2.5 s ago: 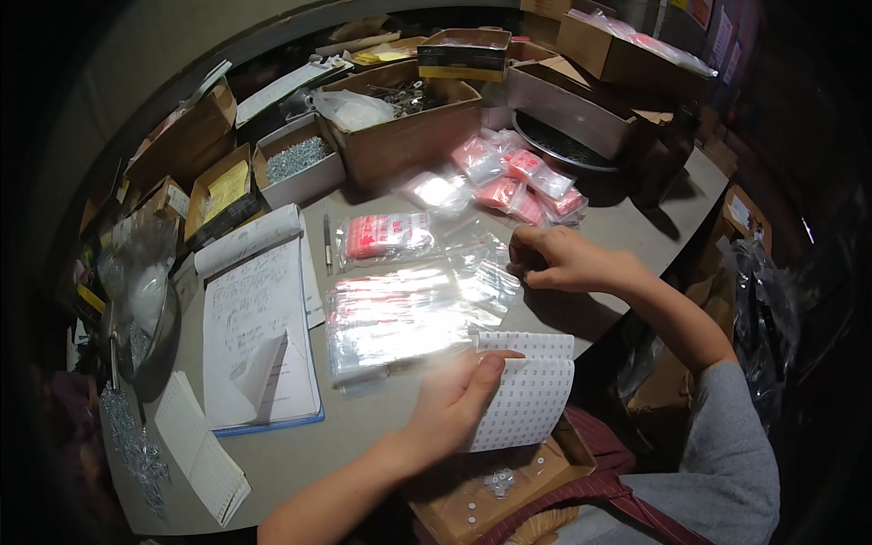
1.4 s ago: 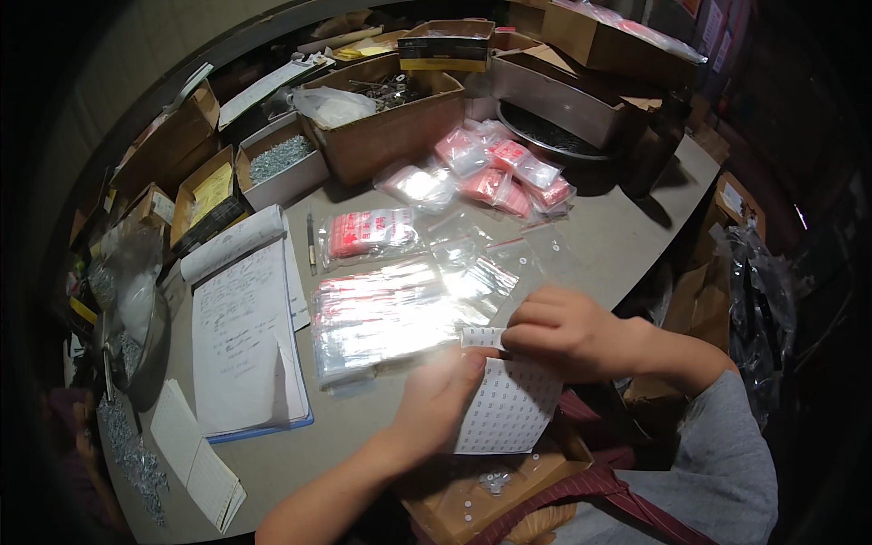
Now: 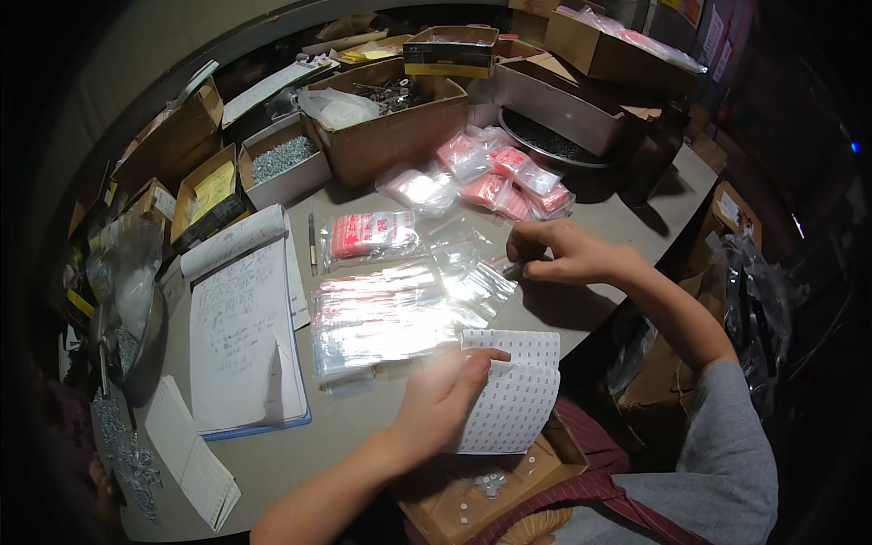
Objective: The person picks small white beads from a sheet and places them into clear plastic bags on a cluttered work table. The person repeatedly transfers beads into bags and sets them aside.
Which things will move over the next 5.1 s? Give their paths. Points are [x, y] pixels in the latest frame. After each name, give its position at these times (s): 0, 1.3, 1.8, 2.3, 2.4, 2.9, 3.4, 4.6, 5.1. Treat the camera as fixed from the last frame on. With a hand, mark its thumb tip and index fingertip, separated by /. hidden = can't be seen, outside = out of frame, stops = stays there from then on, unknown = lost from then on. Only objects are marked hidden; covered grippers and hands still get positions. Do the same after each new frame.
white sticker sheets: [507, 392] [494, 368] [417, 334] [450, 347] [459, 350] [492, 381] [506, 393] [521, 402] [519, 408]
small clear zip bag: [531, 266] [544, 264] [544, 339] [536, 406] [530, 445] hidden hidden hidden hidden
small clear zip bag: hidden hidden hidden hidden hidden [480, 300] [480, 300] [514, 270] [533, 269]
left hand: [482, 359]/[499, 361] [413, 333]/[463, 335] [316, 283]/[368, 274] [356, 290]/[412, 292] [377, 298]/[426, 305] [453, 346]/[470, 352] [473, 359]/[475, 364] [507, 393]/[507, 382] [500, 386]/[504, 377]
right hand: [531, 272]/[523, 260] [557, 312]/[548, 253] [556, 413]/[524, 381] [573, 413]/[537, 389] [581, 423]/[547, 415] [547, 360]/[547, 339] [538, 315]/[538, 303] [512, 281]/[529, 273] [530, 365]/[521, 344]

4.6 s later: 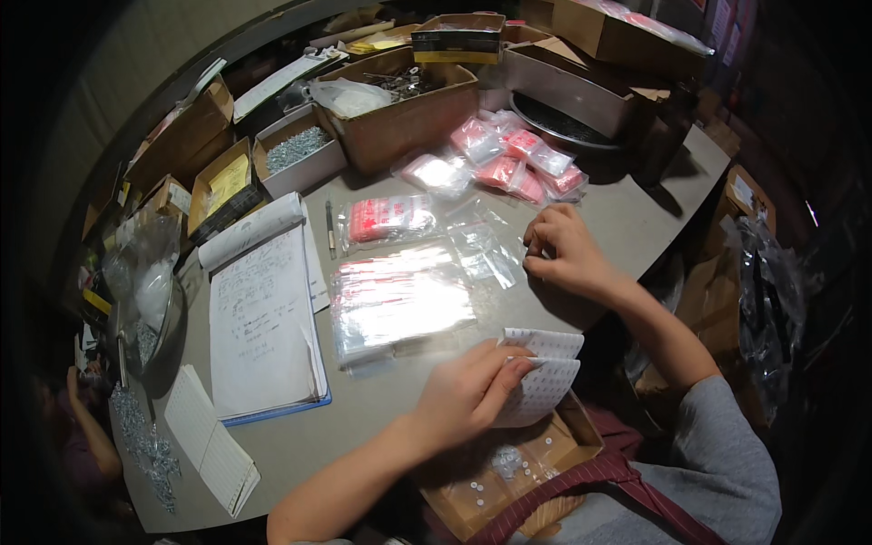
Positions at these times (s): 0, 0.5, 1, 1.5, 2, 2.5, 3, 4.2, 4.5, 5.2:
white sticker sheets: [537, 379] [535, 385] [532, 377] [523, 360] [486, 332] [520, 382] [527, 372] [532, 370] [538, 369] [539, 382]
small clear zip bag: [529, 249] [546, 246] [549, 247] [558, 260] hidden hidden hidden hidden hidden hidden
small clear zip bag: hidden hidden hidden hidden hidden [474, 225] [474, 225] [474, 225] [477, 219] [500, 230]
left hand: [523, 370]/[523, 359] [516, 362]/[520, 354] [508, 349]/[512, 349] [474, 335]/[488, 326] [429, 292]/[453, 311] [494, 351]/[502, 339] [496, 348]/[509, 341] [501, 351]/[517, 333] [507, 356]/[524, 334] [512, 366]/[520, 353]
right hand: [527, 261]/[543, 253] [545, 342]/[536, 320] [540, 245]/[544, 238] [552, 265]/[556, 234] [577, 369]/[573, 362] [500, 331]/[494, 312] [511, 292]/[504, 282] [510, 225]/[505, 215] [494, 216]/[490, 209] [523, 332]/[508, 309]

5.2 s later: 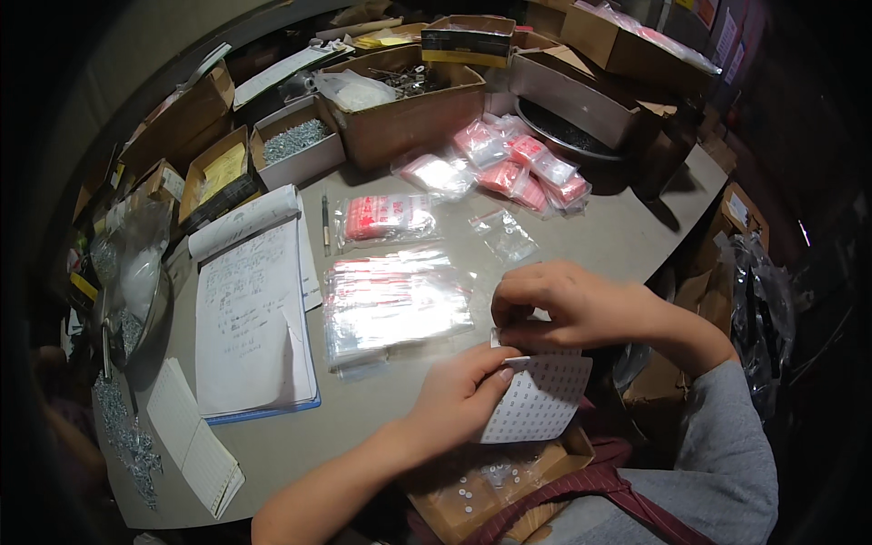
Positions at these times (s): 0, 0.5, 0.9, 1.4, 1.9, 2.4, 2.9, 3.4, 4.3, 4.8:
white sticker sheets: [537, 392] [543, 391] [545, 392] [547, 390] [449, 274] [501, 326] [507, 354] [508, 362] [514, 366] [525, 368]
small clear zip bag: [504, 236] [504, 236] [504, 236] [499, 241] [545, 293] hidden hidden hidden hidden hidden
left hand: [510, 375]/[517, 362] [512, 379]/[526, 364] [513, 386]/[540, 365] [516, 389]/[536, 367] [337, 278]/[359, 241] [428, 305]/[443, 283] [481, 336]/[494, 333] [470, 329]/[467, 347] [485, 368]/[486, 354] [492, 370]/[493, 357]
right hand: [523, 341]/[509, 317] [548, 296]/[534, 281] [537, 296]/[544, 279] [505, 235]/[504, 223] [542, 300]/[518, 267] [603, 325]/[586, 313] [530, 350]/[531, 312] [544, 344]/[533, 314] [546, 347]/[531, 310] [558, 337]/[549, 319]

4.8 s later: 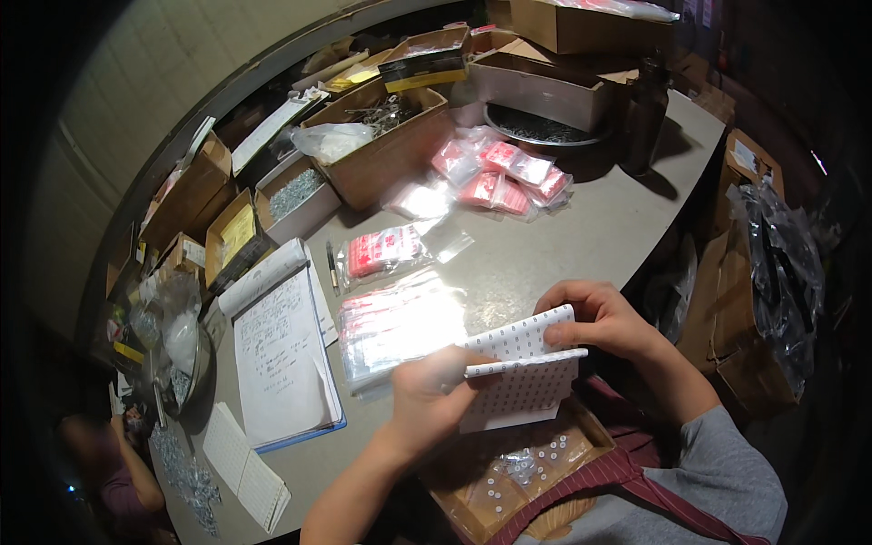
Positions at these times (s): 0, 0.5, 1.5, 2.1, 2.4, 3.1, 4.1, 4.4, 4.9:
white sticker sheets: [520, 371] [515, 390] [517, 392] [515, 392] [518, 392] [518, 387] [514, 390] [514, 391] [530, 406]
left hand: [488, 377]/[489, 365] [471, 377]/[483, 351] [474, 376]/[489, 356] [468, 373]/[487, 354] [478, 373]/[489, 354] [461, 391]/[492, 363] [470, 385]/[497, 357] [477, 377]/[491, 353] [496, 384]/[511, 364]
right hand: [548, 337]/[540, 320] [532, 356]/[535, 347] [544, 348]/[553, 346] [545, 351]/[549, 349] [546, 351]/[549, 349] [545, 349]/[551, 333] [555, 342]/[550, 331] [558, 345]/[549, 340] [460, 243]/[461, 235]

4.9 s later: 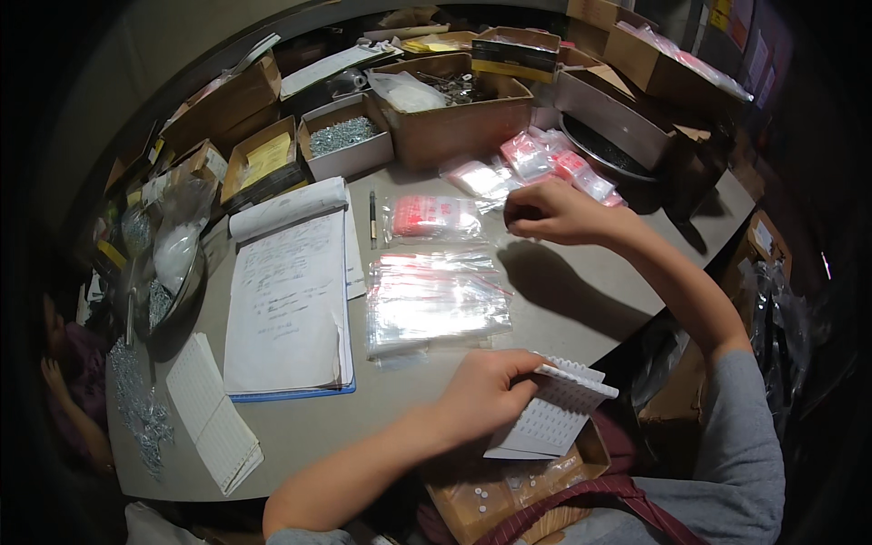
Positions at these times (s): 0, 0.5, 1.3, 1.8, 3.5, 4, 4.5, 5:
small clear zip bag: [496, 225] [502, 228] [519, 238] stops
small clear zip bag: hidden hidden [538, 288] [541, 266] hidden hidden hidden hidden
small clear zip bag: hidden hidden hidden hidden hidden hidden [492, 286] [531, 272]
right hand: [516, 234]/[516, 227] [510, 232]/[525, 220] [556, 293]/[550, 271] [557, 273]/[559, 266] [534, 312]/[541, 311] [539, 308]/[530, 292] [499, 293]/[495, 275] [535, 277]/[533, 247]

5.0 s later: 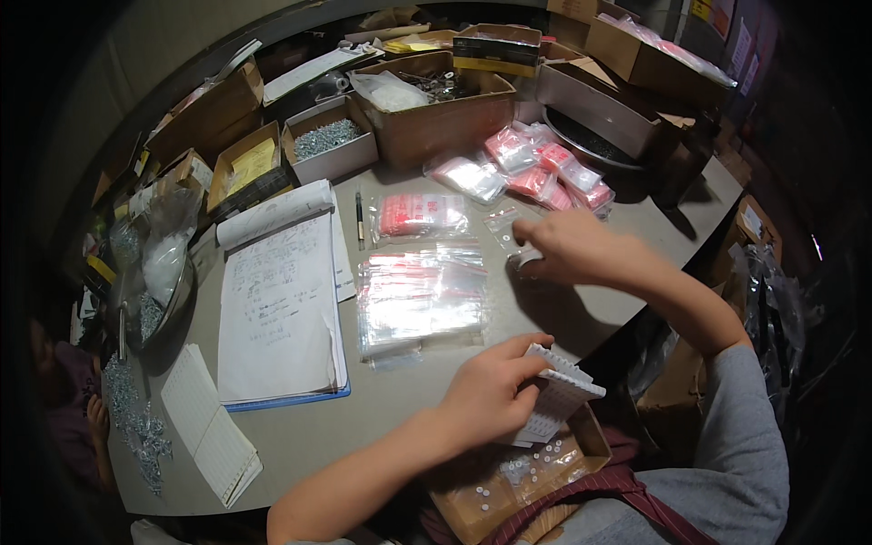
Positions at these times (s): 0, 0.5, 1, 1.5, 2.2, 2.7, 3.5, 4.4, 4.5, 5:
white sticker sheets: [556, 398] [554, 396] [555, 397] [546, 395] stops
small clear zip bag: [525, 266] [529, 289] [518, 288] [545, 272] stops
left hand: [529, 385]/[543, 369] [522, 387]/[539, 367] [528, 385]/[535, 366] [532, 373]/[520, 367] [523, 359]/[516, 348] [516, 362]/[494, 364] [516, 362]/[514, 353] [517, 357]/[516, 349] [522, 358]/[520, 350] [533, 360]/[521, 356]
right hand: [529, 270]/[526, 240] [563, 295]/[549, 280] [519, 298]/[500, 281] [580, 336]/[569, 319] [600, 369]/[596, 342] [598, 368]/[586, 334] [600, 355]/[595, 326] [603, 302]/[594, 288] [579, 275]/[579, 271] [541, 237]/[544, 225]

